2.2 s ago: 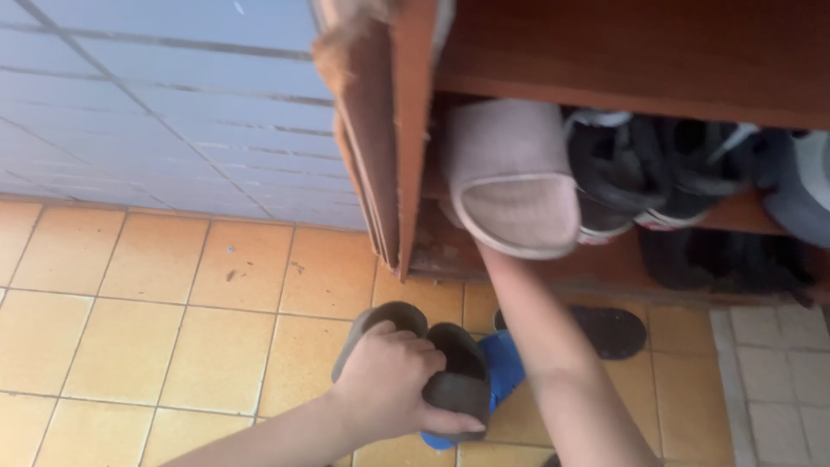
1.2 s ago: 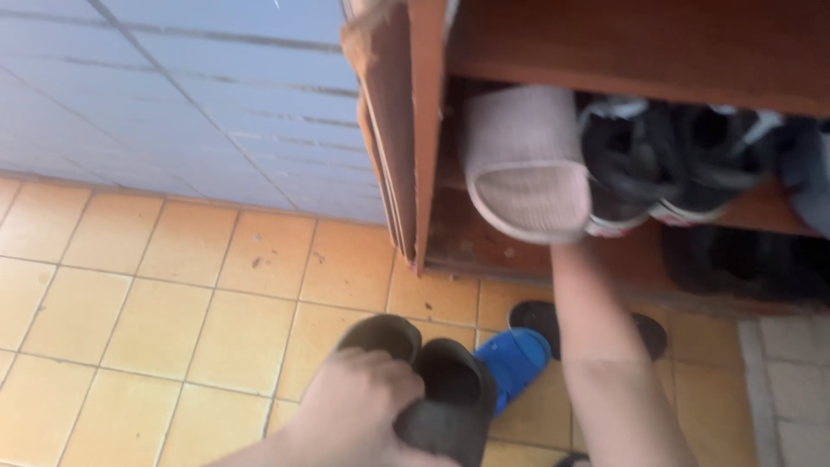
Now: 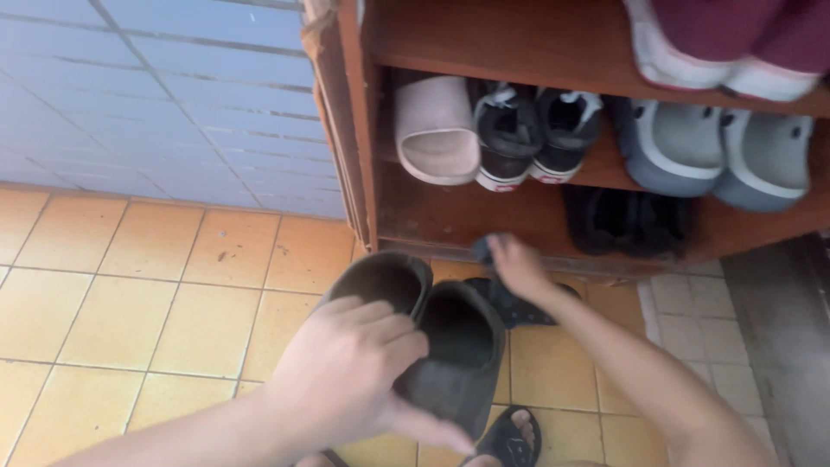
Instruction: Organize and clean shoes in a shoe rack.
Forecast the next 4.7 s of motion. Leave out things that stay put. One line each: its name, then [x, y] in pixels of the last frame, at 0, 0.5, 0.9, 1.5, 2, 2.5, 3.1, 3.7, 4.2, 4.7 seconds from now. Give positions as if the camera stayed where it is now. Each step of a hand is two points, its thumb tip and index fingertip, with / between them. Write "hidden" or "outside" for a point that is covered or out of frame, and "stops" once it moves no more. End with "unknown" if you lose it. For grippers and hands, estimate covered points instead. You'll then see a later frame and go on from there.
pair of dark grey slides: [421, 335] [505, 241] [460, 211] stops
dark teal cleaning cloth: [490, 266] [527, 330] [486, 273] [552, 367] [547, 305] [541, 349] [568, 223] [601, 276] [555, 289] [543, 255]
blue sandal: [441, 329] [441, 329] [441, 329] [441, 329] [438, 366] [431, 326] [495, 273] [550, 244] [542, 216] [542, 216]
blue sandal: [521, 305] [521, 305] [521, 305] [521, 305] [508, 299] [524, 299] [551, 240] [563, 226] [576, 212] [576, 212]
left hand: [456, 453]/[400, 366] [537, 307]/[479, 277] [484, 236]/[446, 220] [449, 286]/[441, 256] [414, 384]/[403, 365] [401, 348]/[404, 322] [469, 292]/[463, 298] [528, 200]/[498, 216] [511, 284]/[515, 286] [513, 288]/[512, 259]
right hand: [492, 239]/[496, 246] [525, 295]/[509, 285] [480, 238]/[473, 242] [525, 338]/[535, 342] [523, 323]/[504, 282] [526, 333]/[541, 311] [563, 205]/[582, 200] [638, 253]/[624, 270] [599, 264]/[560, 256] [580, 195]/[548, 202]

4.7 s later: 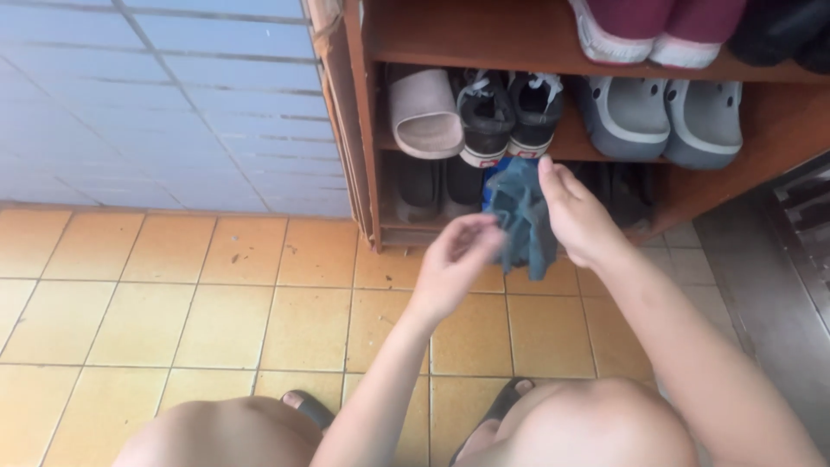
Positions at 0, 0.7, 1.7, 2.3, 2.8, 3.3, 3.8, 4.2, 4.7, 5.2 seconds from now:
dark teal cleaning cloth: [521, 218] [470, 235] [459, 239] [476, 267] [466, 208] [512, 215] [505, 243] [512, 162] [462, 138] [532, 76]
left hand: [493, 241]/[493, 220] [402, 204]/[398, 186] [399, 224]/[452, 211] [446, 257]/[418, 212] [376, 194]/[380, 173] [399, 218]/[410, 206] [486, 218]/[507, 209] [513, 155]/[503, 132] [523, 170]/[512, 122] outside
right hand: [548, 162]/[524, 172] [508, 251]/[513, 221] [511, 203]/[515, 201] [531, 269]/[519, 262] [615, 195]/[598, 178] [628, 183]/[617, 171] [528, 240]/[507, 197] [554, 129]/[551, 124] [505, 111]/[476, 130] [525, 125]/[496, 113]

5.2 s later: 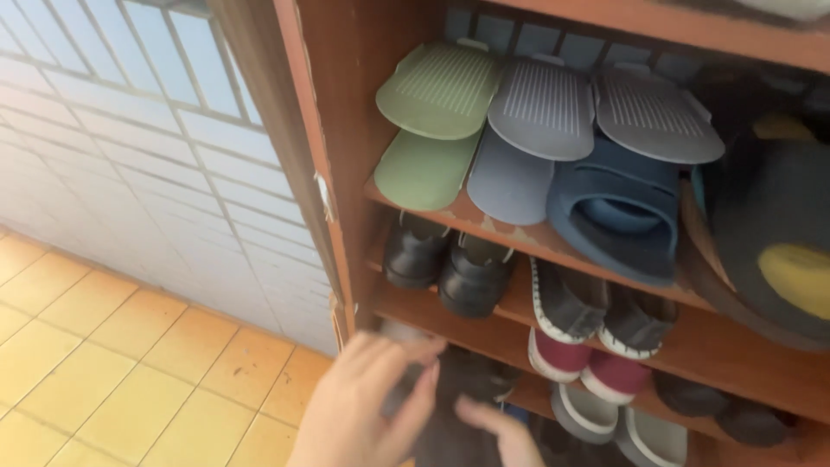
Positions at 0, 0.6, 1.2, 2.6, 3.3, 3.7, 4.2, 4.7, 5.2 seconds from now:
dark teal cleaning cloth: [456, 409] [550, 443] [525, 399] outside [372, 426] [361, 393] outside outside outside
green plastic shoe stacker: [434, 123] [434, 123] [420, 122] [402, 136] [402, 136] [371, 219] outside outside outside
left hand: [430, 380]/[438, 351] [430, 283]/[474, 247] [471, 123]/[503, 105] outside/[498, 393] [358, 406]/[367, 359] [346, 364]/[358, 315] outside outside outside
right hand: [469, 408]/[455, 377] [618, 466]/[578, 406] [608, 433]/[560, 352] outside/[595, 397] [476, 151]/[477, 72] [460, 200]/[410, 171] outside outside outside

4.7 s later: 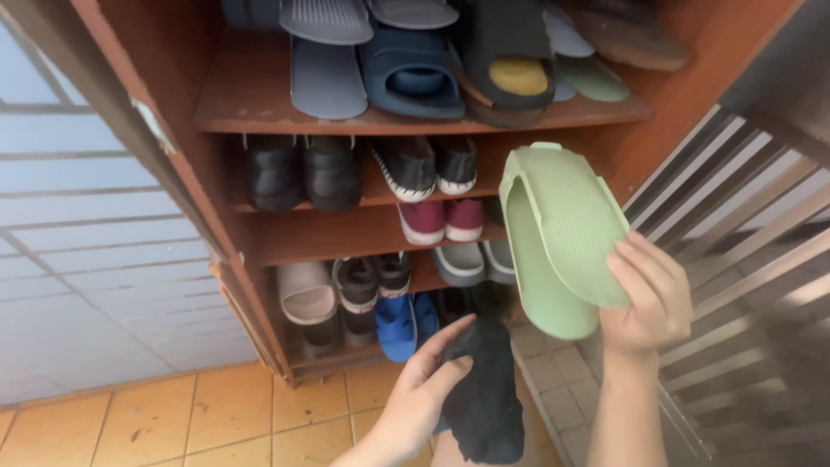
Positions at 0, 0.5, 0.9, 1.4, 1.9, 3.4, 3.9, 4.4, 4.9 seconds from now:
dark teal cleaning cloth: [482, 389] [492, 385] [438, 316] [323, 298] [501, 376] [421, 316] [357, 227] [250, 97] [244, 97]
green plastic shoe stacker: [564, 236] [589, 160] [560, 155] stops
blue-grey plastic shoe stacker: [327, 52] [327, 52] [327, 52] [290, 76] [595, 295] [479, 159] stops
left hand: [466, 362]/[474, 321] [474, 355]/[481, 316] [406, 298]/[406, 250] [275, 277]/[273, 222] [481, 356]/[489, 305] [388, 284]/[400, 240] [270, 277]/[247, 223] [149, 178]/[80, 108] [143, 134]/[84, 74]
right hand: [601, 254]/[612, 257] [651, 175]/[627, 153] [536, 166]/[524, 148] [328, 49]/[298, 37] [714, 327]/[698, 312] [455, 264]/[429, 254] [362, 154]/[367, 130] [210, 68]/[231, 36] [204, 97]/[206, 66]

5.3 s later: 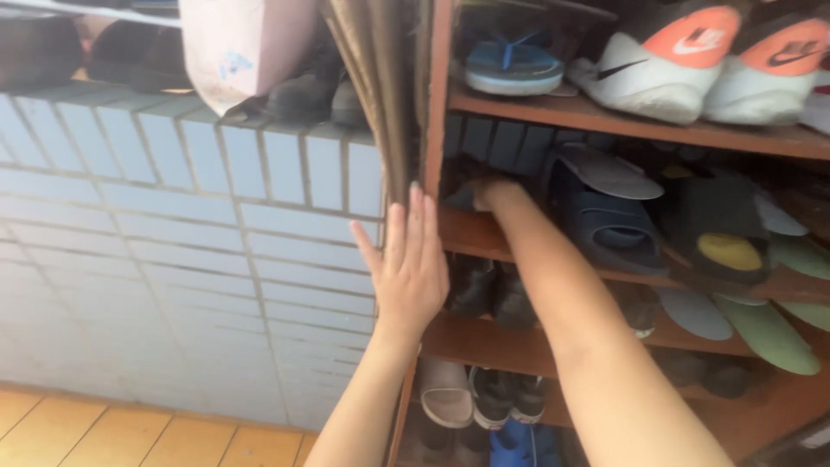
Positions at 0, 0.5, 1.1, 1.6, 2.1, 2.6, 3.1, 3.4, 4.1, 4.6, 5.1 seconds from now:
dark teal cleaning cloth: [464, 182] [480, 246] [471, 199] [500, 194] [431, 189] [445, 181] [509, 346] [820, 407] [591, 227] [537, 200] [584, 263]
navy slides on grey stacker: [610, 210] [610, 210] [610, 210] [610, 210] [610, 210] [610, 210] [610, 210] [610, 210] [542, 204] [522, 200] [517, 199]
left hand: [429, 241]/[424, 199] [432, 241]/[425, 203] [436, 242]/[429, 204] [435, 245]/[429, 206] [439, 251]/[428, 214] [443, 250]/[425, 206] [509, 384]/[485, 244] [664, 320]/[717, 257] [504, 248]/[565, 220] [568, 276]/[539, 237] [553, 262]/[527, 218]
right hand: [474, 201]/[459, 182] [467, 211]/[485, 188] [453, 180]/[471, 164] [476, 206]/[478, 192] [461, 166]/[444, 172] [443, 155]/[425, 163] [564, 333]/[545, 304] outside/[743, 415] [567, 244]/[563, 217] [522, 185]/[517, 169] [590, 246]/[594, 225]

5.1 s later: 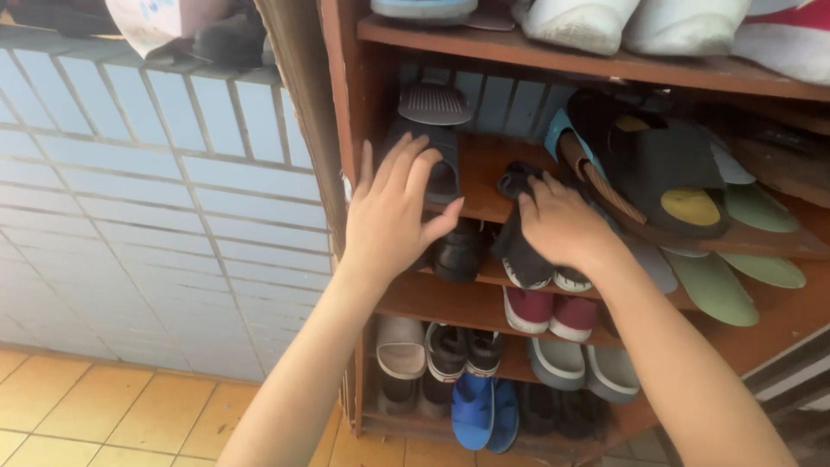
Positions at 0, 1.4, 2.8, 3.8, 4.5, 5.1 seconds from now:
dark teal cleaning cloth: [521, 214] [504, 189] [603, 214] [552, 177] [558, 186] [567, 210]
black and yellow slide stack: [659, 171] [644, 151] [588, 147] [503, 154] [515, 153] [515, 153]
left hand: [459, 204]/[432, 159] [632, 215]/[673, 173] [579, 203]/[605, 165] [485, 228]/[500, 196] [540, 243]/[548, 183] [646, 178]/[648, 178]
right hand: [525, 197]/[536, 177] [510, 197]/[515, 187] [593, 180]/[592, 180] [541, 180]/[526, 164] [546, 182]/[554, 156] [589, 232]/[600, 219]

